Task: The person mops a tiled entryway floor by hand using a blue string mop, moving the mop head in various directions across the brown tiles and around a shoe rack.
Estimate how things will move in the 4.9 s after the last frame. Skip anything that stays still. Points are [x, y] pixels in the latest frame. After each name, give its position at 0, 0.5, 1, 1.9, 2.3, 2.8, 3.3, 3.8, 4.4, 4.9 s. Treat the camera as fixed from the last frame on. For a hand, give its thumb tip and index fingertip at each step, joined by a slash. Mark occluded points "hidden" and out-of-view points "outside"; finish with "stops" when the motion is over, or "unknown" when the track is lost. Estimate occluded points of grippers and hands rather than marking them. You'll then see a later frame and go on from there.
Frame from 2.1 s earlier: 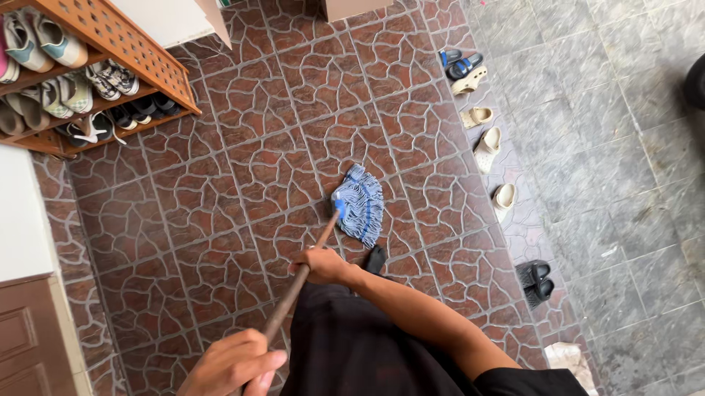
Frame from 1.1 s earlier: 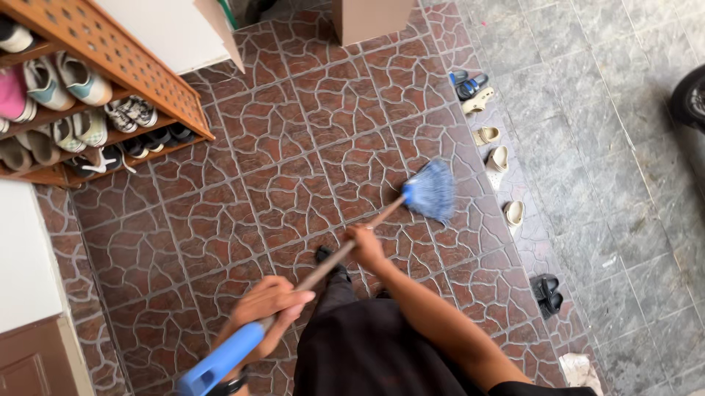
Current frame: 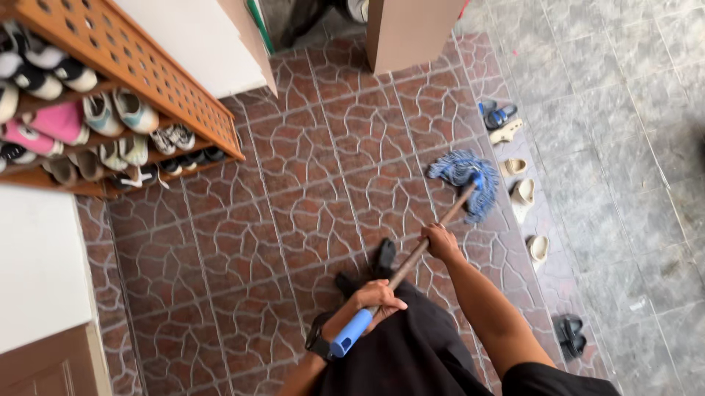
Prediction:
blue string mop with wooden handle: [419, 251] [349, 236] [346, 218] [273, 157] [254, 161] [353, 128] [312, 93] [292, 82] [366, 65] [273, 73]
left hand: [397, 308]/[400, 305] [331, 310]/[345, 298] [324, 283]/[332, 268] [194, 159]/[208, 155] [159, 180]/[159, 168] [319, 136]/[322, 127] [260, 69]/[268, 52] [203, 102]/[201, 81] [328, 57]/[331, 46] [209, 53]/[213, 36]
right hand: [420, 239]/[420, 233] [336, 242]/[337, 234] [341, 238]/[335, 230] [291, 180]/[288, 174] [274, 188]/[266, 182] [364, 143]/[365, 140] [321, 127]/[319, 122] [273, 129]/[283, 131] [371, 90]/[376, 90] [280, 116]/[280, 111]

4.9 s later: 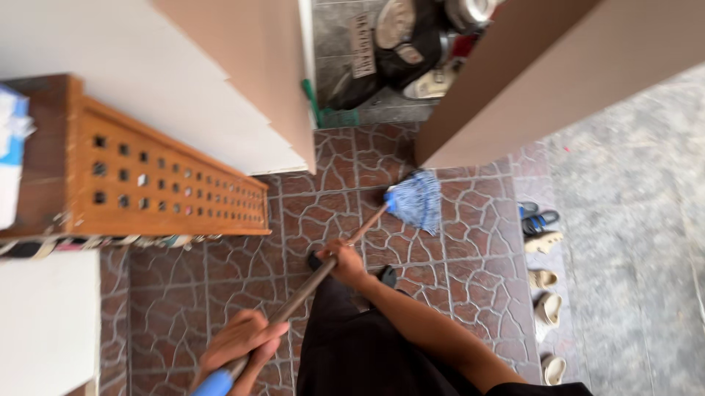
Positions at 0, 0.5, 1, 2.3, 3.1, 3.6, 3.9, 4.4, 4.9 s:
blue string mop with wooden handle: [331, 264] [263, 295] [317, 232] [323, 262] [224, 322] [329, 354] [328, 362] [219, 385] outside
left hand: [274, 340]/[283, 321] outside/[193, 393] [275, 293]/[277, 284] [251, 308]/[257, 302] outside outside outside outside outside
right hand: [324, 260]/[325, 256] [279, 291]/[268, 290] [331, 218]/[327, 218] [338, 254]/[336, 250] [220, 325]/[229, 318] [336, 325]/[336, 318] [345, 319]/[348, 317] [234, 347]/[233, 344] [225, 372]/[236, 367]

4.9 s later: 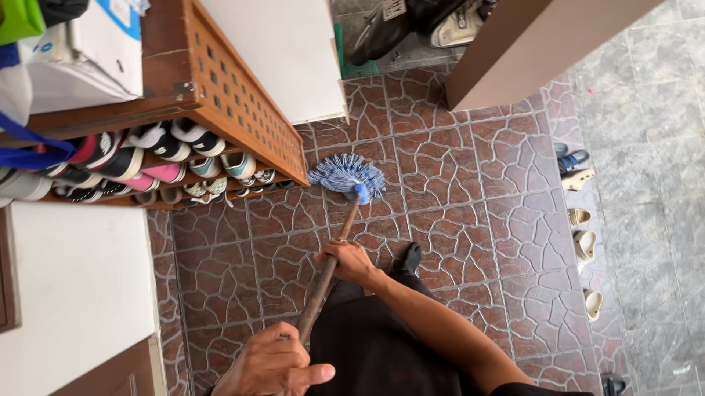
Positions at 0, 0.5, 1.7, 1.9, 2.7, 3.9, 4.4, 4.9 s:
blue string mop with wooden handle: [331, 265] [380, 264] [400, 256] [451, 253] [382, 261] [439, 229] [444, 218] [514, 182]
left hand: [321, 373]/[329, 364] [329, 313]/[339, 308] [371, 327]/[389, 327] [445, 302]/[446, 291] [334, 304]/[350, 300] [413, 268]/[431, 261] [434, 243]/[455, 238] [513, 210]/[527, 204]
right hand: [317, 261]/[326, 259] [384, 250]/[390, 251] [382, 258]/[382, 249] [438, 248]/[435, 240] [361, 254]/[366, 249] [411, 228]/[412, 221] [423, 223]/[422, 213] [492, 185]/[495, 182]

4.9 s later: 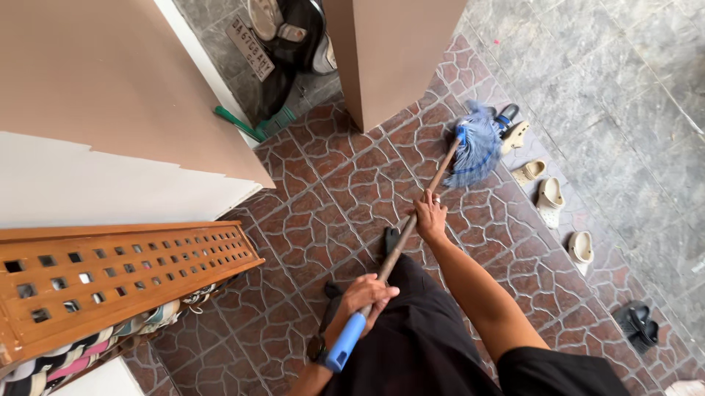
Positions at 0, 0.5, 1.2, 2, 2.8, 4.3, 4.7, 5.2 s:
blue string mop with wooden handle: [409, 228] [343, 259] [374, 212] [331, 313] [450, 318] outside outside outside
left hand: [388, 297]/[395, 290] [302, 345]/[311, 334] [360, 260]/[364, 252] outside outside outside outside outside
right hand: [408, 215]/[410, 211] [337, 259]/[340, 251] [382, 196]/[380, 193] [323, 295]/[332, 292] [439, 284]/[441, 283] [408, 365]/[413, 365] outside outside

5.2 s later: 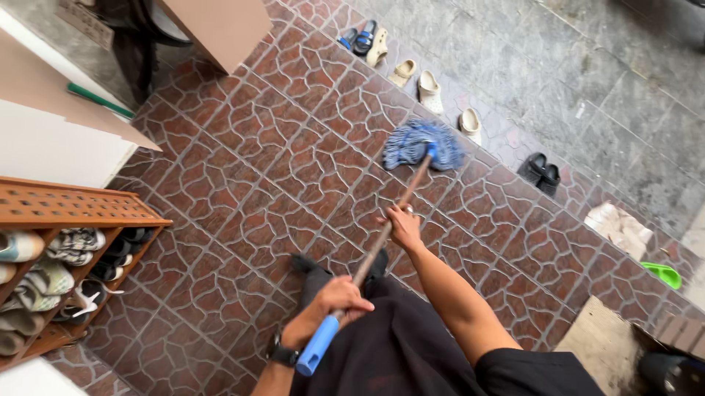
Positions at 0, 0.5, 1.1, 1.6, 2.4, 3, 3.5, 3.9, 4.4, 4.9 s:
blue string mop with wooden handle: [382, 238] [347, 273] [426, 311] [480, 294] [547, 306] [537, 326] [570, 358] [595, 350] outside [675, 395]
left hand: [366, 313]/[366, 306] [296, 337]/[305, 323] [422, 390]/[435, 388] [487, 379]/[495, 370] [606, 395]/[627, 394] outside/[578, 386] outside outside outside outside
right hand: [379, 218]/[389, 216] [353, 254]/[360, 256] [419, 272]/[424, 277] [457, 265]/[464, 266] [512, 266]/[515, 271] [506, 289]/[510, 290] [532, 315]/[535, 317] [555, 307]/[560, 303] [556, 368]/[561, 367] [615, 337]/[617, 337]

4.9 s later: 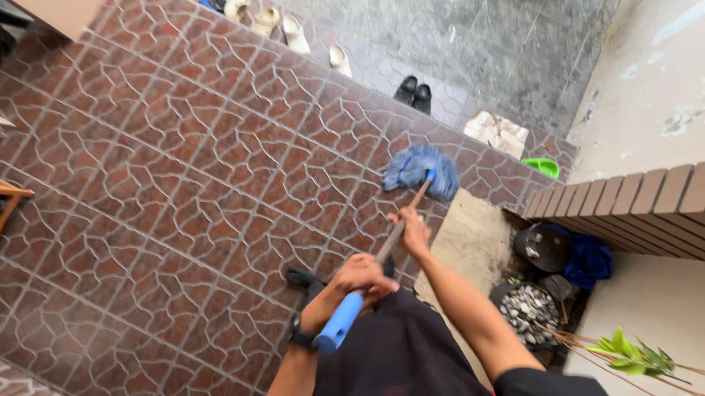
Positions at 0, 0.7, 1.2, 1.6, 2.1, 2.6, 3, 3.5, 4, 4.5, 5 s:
blue string mop with wooden handle: [392, 239] [318, 301] [244, 390] [320, 324] [300, 340] outside [242, 374] [249, 351] outside [176, 373] [237, 297]
left hand: [391, 292]/[394, 288] outside/[279, 394] outside outside outside outside outside outside outside outside [162, 394]/[144, 392]
right hand: [392, 217]/[396, 218] [320, 277]/[334, 274] [247, 363]/[262, 356] [332, 284]/[340, 281] [316, 299]/[329, 296] [213, 393]/[232, 387] [271, 333]/[277, 325] [271, 310]/[281, 306] outside [229, 324]/[229, 318] [269, 275]/[274, 267]

